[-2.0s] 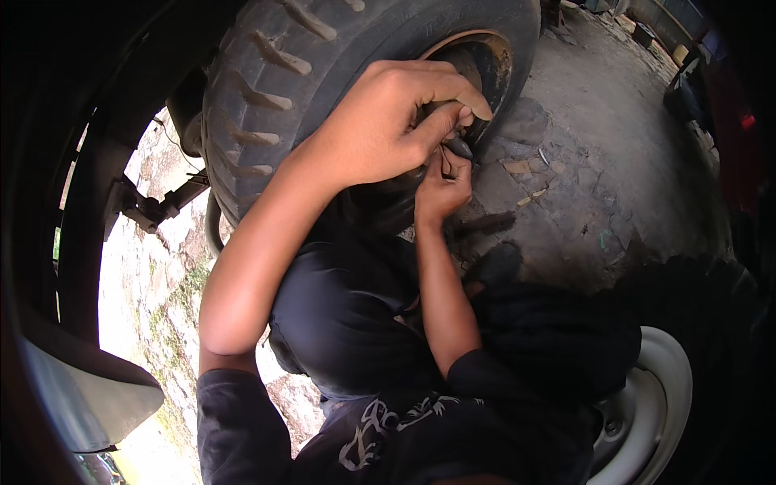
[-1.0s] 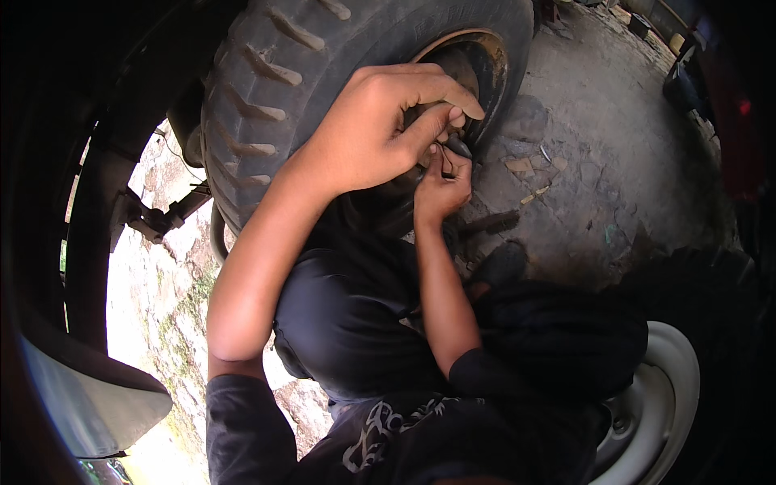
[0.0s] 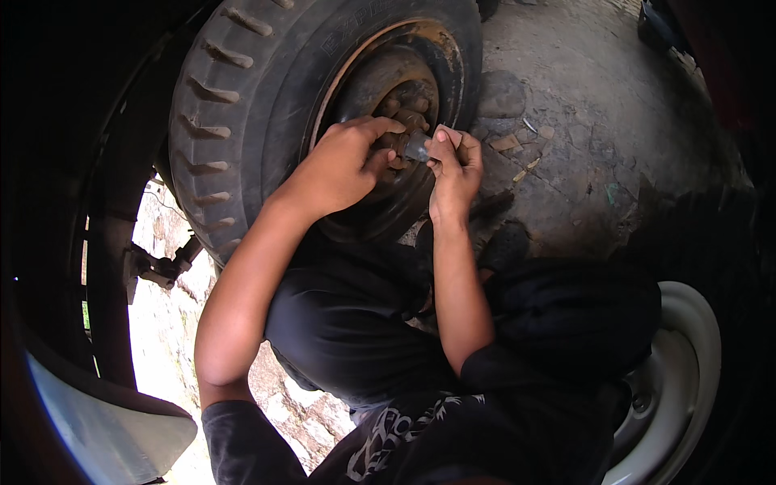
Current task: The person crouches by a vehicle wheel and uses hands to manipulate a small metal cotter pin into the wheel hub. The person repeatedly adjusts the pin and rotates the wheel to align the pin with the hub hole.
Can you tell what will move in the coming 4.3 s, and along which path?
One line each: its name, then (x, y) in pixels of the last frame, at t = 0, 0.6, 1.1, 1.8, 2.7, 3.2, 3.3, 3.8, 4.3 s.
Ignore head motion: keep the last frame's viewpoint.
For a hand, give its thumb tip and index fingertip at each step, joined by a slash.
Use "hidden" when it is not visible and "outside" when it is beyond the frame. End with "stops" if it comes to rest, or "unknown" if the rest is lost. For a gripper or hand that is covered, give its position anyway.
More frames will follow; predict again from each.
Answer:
small folded piece of sandpaper: (446, 139) (417, 161) (426, 149) (407, 171) (402, 172) (396, 170) (396, 169) (393, 173) (392, 175)
left hand: (391, 153)/(400, 128) (391, 168)/(395, 151) (397, 161)/(400, 144) (395, 153)/(400, 151) (393, 155)/(394, 157) (393, 150)/(393, 153) (393, 151)/(394, 154) (393, 155)/(394, 159) (396, 156)/(400, 154)
right hand: (442, 130)/(449, 130) (424, 149)/(428, 149) (433, 138)/(433, 139) (399, 163)/(403, 164) stops

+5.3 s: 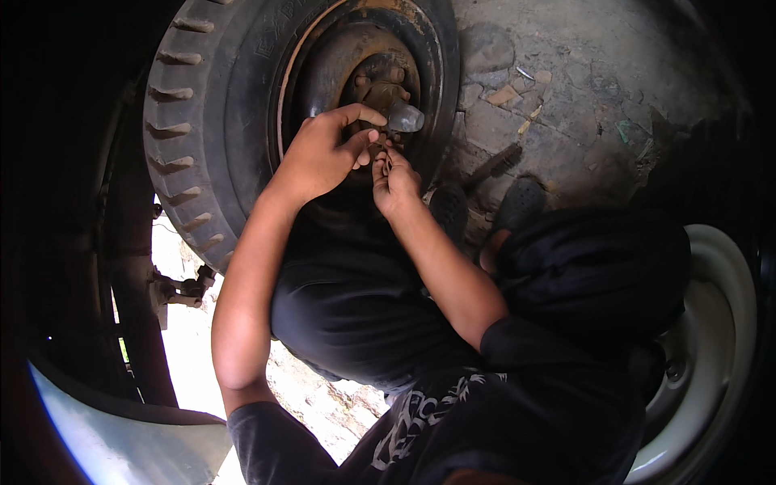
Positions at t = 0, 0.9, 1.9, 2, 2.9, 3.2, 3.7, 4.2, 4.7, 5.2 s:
small folded piece of sandpaper: (386, 155) (388, 151) (388, 146) (386, 145) (388, 145) (386, 144) (388, 145) (385, 148) (427, 152) (420, 145)
right hand: (388, 143)/(387, 140) (390, 139)/(395, 140) (389, 137)/(393, 139) (389, 136)/(394, 139) (386, 135)/(390, 139) (389, 136)/(392, 137) (388, 134)/(392, 136) (390, 141)/(393, 145) (433, 140)/(439, 145) (427, 137)/(430, 136)

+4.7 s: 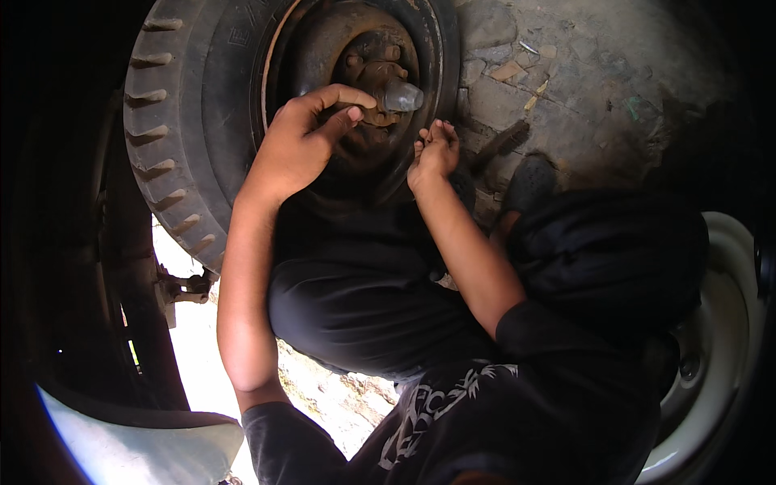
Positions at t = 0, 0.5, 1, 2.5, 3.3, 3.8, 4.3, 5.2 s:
small folded piece of sandpaper: (430, 131) (422, 125) (367, 112) (367, 118) (362, 119) (364, 122) (368, 120) hidden
left hand: (358, 111)/(369, 103) (358, 110)/(367, 101) (354, 108)/(368, 98) (357, 116)/(372, 104) (354, 126)/(371, 110) (359, 127)/(369, 115) (358, 122)/(365, 108) (368, 88)/(368, 74)
right hand: (436, 119)/(442, 124) (429, 115)/(432, 115) (378, 112)/(383, 105) (375, 113)/(374, 105) (375, 118)/(375, 112) (369, 123)/(369, 115) (382, 115)/(392, 110) (456, 93)/(459, 73)

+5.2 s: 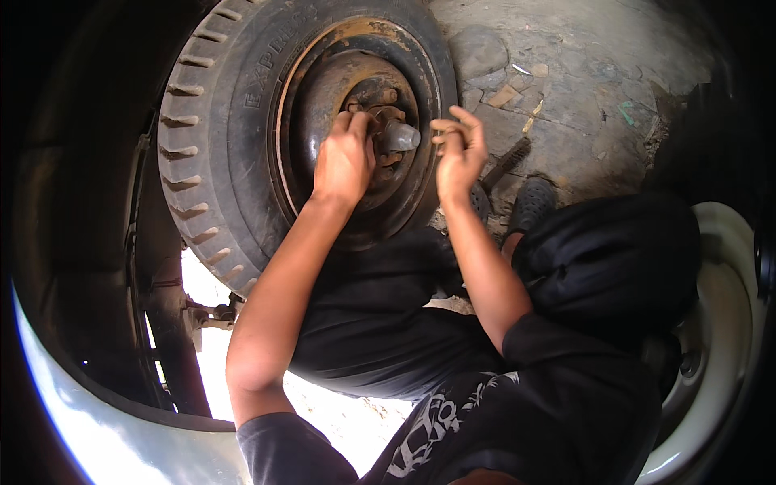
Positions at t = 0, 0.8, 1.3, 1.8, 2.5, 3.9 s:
left hand: (367, 134)/(365, 121) (372, 124)/(359, 115) (372, 119)/(363, 112) (383, 129)/(376, 108) (376, 118)/(369, 119) (379, 120)/(376, 111)
right hand: (447, 128)/(447, 109) (480, 119)/(479, 106) (475, 119)/(473, 106) (472, 121)/(467, 107) (456, 125)/(451, 119) (458, 123)/(454, 118)

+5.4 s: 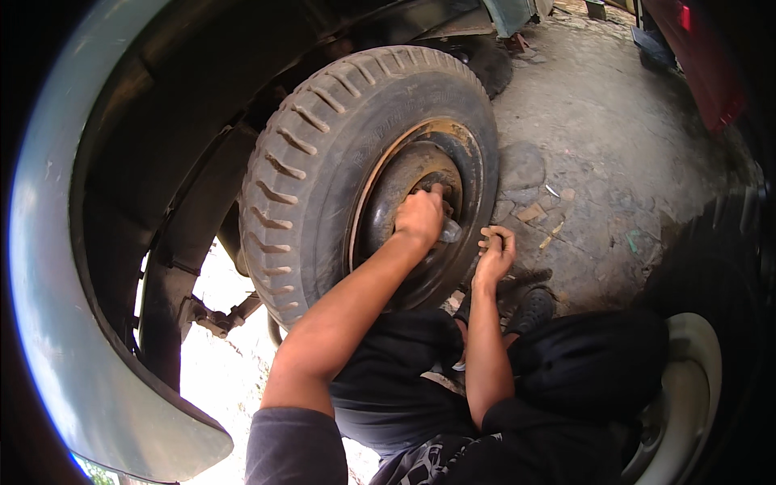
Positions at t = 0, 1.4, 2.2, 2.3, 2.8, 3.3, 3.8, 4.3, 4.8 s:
small folded piece of sandpaper: hidden hidden hidden hidden hidden (434, 194) (442, 211) hidden hidden
left hand: (432, 205)/(433, 199) (426, 206)/(428, 200) (430, 210)/(433, 199) (427, 210)/(431, 200) (431, 206)/(439, 193) (431, 197)/(422, 194) (436, 237)/(441, 216) (329, 133)/(302, 106) (331, 122)/(298, 96)
right hand: (494, 233)/(491, 227) (488, 235)/(486, 229) (487, 239)/(484, 232) (488, 241)/(485, 235) (491, 236)/(489, 230) (473, 224)/(471, 216) (454, 211)/(451, 196) (396, 195)/(421, 161) (400, 188)/(424, 154)

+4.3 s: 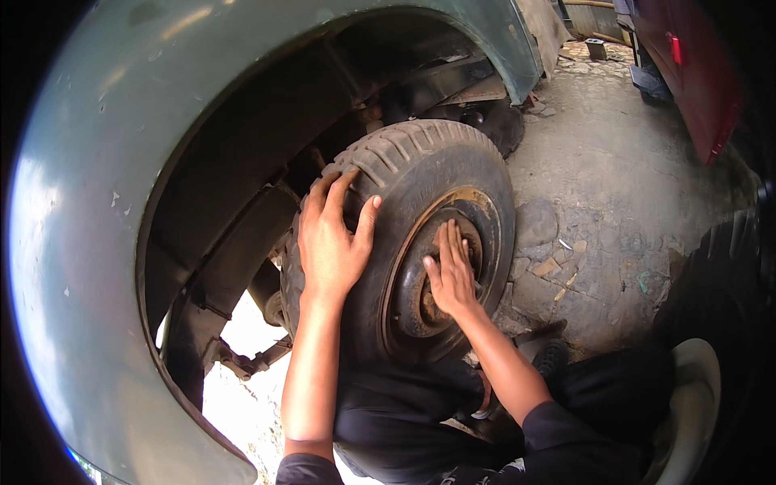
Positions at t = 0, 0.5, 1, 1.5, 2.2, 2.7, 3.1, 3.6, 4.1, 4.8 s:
small folded piece of sandpaper: hidden hidden hidden hidden hidden (458, 228) (471, 196) (463, 204) (468, 203) (460, 203)
wheel with black tire and rusty rim: (430, 269) (436, 276) (443, 280) (436, 283) (439, 279) (434, 284) stops
left hand: (373, 202)/(349, 175) (373, 190)/(342, 163) (397, 188)/(351, 149) (390, 194)/(351, 154) (389, 216)/(370, 160) (384, 213)/(367, 162) (378, 213)/(360, 166) (383, 209)/(366, 163) unknown
right hand: (425, 256)/(447, 224) (428, 250)/(450, 218) (450, 217)/(478, 205) (425, 257)/(453, 214) (433, 238)/(461, 208) (458, 232)/(462, 216) (473, 194)/(475, 191) stops

